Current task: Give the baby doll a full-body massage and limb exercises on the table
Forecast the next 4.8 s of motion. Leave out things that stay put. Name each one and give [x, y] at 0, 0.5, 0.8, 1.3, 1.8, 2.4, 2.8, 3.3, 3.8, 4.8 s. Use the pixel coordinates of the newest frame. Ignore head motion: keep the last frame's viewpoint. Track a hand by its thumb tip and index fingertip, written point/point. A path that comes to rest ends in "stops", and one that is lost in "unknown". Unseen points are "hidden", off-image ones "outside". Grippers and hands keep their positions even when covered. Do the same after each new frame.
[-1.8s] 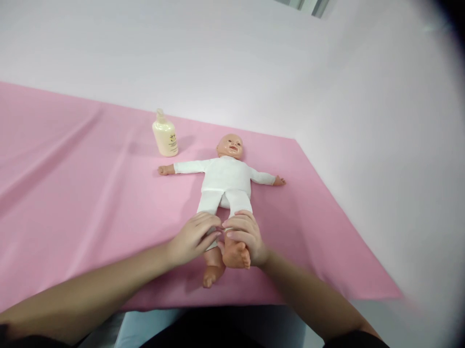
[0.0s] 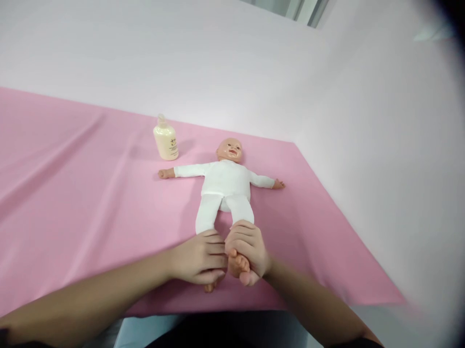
left hand: [224, 271]/[231, 270] [216, 262]/[231, 252] [214, 248]/[224, 239] [217, 255]/[225, 250] [222, 264]/[221, 256] [223, 264]/[227, 258] [223, 264]/[226, 260] [221, 259]/[224, 261] stops
right hand: [237, 288]/[230, 259] [219, 249]/[221, 230] [225, 238]/[222, 235] [220, 254]/[230, 241] [219, 274]/[228, 248] [223, 267]/[226, 252] [225, 264]/[230, 258] [228, 262]/[225, 257] [227, 262]/[229, 262] [221, 253]/[218, 257]

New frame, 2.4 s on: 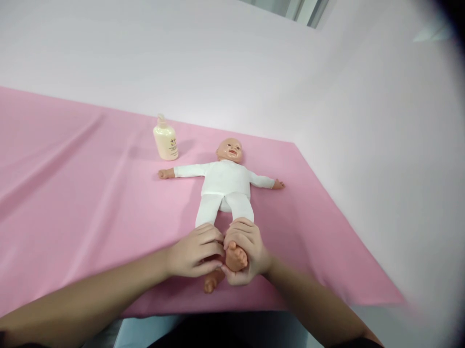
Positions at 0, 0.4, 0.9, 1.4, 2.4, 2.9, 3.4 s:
left hand: [223, 263]/[227, 258] [223, 263]/[226, 260] [221, 259]/[224, 260] [220, 260]/[223, 264] [219, 258]/[224, 263] [222, 263]/[222, 267] [213, 235]/[214, 251]
right hand: [223, 266]/[226, 251] [225, 264]/[230, 258] [228, 261]/[225, 256] [227, 262]/[229, 261] [221, 253]/[218, 256] [219, 257]/[214, 260] [215, 262]/[213, 260]

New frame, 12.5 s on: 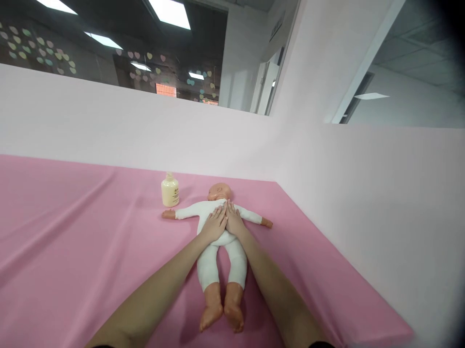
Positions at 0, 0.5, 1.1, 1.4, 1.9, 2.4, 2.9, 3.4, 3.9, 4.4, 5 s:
left hand: [226, 219]/[226, 209] [220, 214]/[217, 203] [226, 217]/[226, 208] [222, 214]/[222, 206] [216, 211]/[214, 202] [217, 216]/[213, 205] [224, 218]/[226, 209] [221, 216]/[226, 208] [221, 215]/[224, 208] [221, 220]/[226, 211] [220, 223]/[231, 224]
right hand: [226, 217]/[226, 203] [221, 220]/[228, 209] [227, 216]/[233, 206] [223, 220]/[229, 209] [216, 227]/[214, 213] [220, 218]/[221, 205] [225, 216]/[230, 207] [218, 225]/[215, 214] [218, 229]/[218, 236] [223, 217]/[229, 228] [221, 217]/[214, 212]

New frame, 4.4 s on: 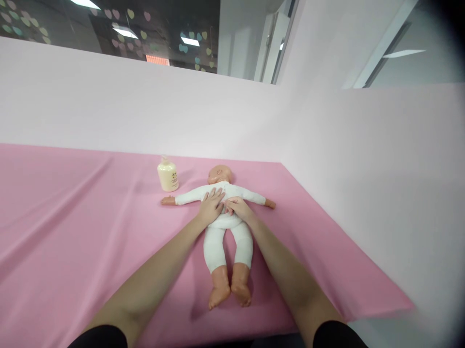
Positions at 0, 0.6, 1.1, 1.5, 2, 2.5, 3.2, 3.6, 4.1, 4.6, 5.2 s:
left hand: [222, 203]/[226, 194] [221, 207]/[232, 207] [218, 208]/[228, 210] [217, 203]/[225, 202] [220, 199]/[225, 193] [220, 199]/[218, 188] [220, 202]/[221, 190] [224, 206]/[230, 196] [224, 205]/[230, 201] [222, 202]/[225, 192] [219, 199]/[222, 189]
right hand: [223, 201]/[230, 212] [221, 201]/[214, 195] [224, 198]/[229, 188] [223, 205]/[229, 193] [220, 211]/[214, 212] [223, 205]/[230, 219] [231, 196]/[226, 199] [222, 202]/[216, 192] [224, 197]/[222, 187] [225, 202]/[234, 192] [222, 205]/[216, 207]

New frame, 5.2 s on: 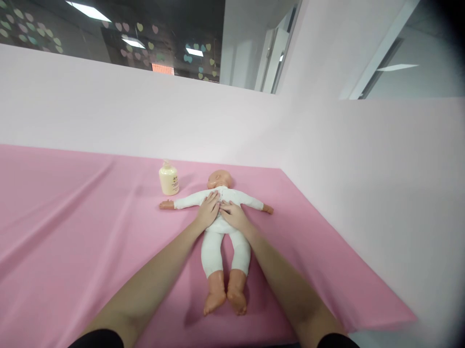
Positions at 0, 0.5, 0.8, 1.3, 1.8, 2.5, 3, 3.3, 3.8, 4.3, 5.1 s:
right hand: [221, 210]/[215, 212] [224, 206]/[232, 218] [221, 211]/[220, 214] [214, 219]/[219, 225] [215, 213]/[223, 220] [219, 210]/[221, 215] [219, 210]/[221, 215] [220, 209]/[220, 211] [224, 201]/[228, 190] [222, 201]/[225, 190] [222, 202]/[224, 190]

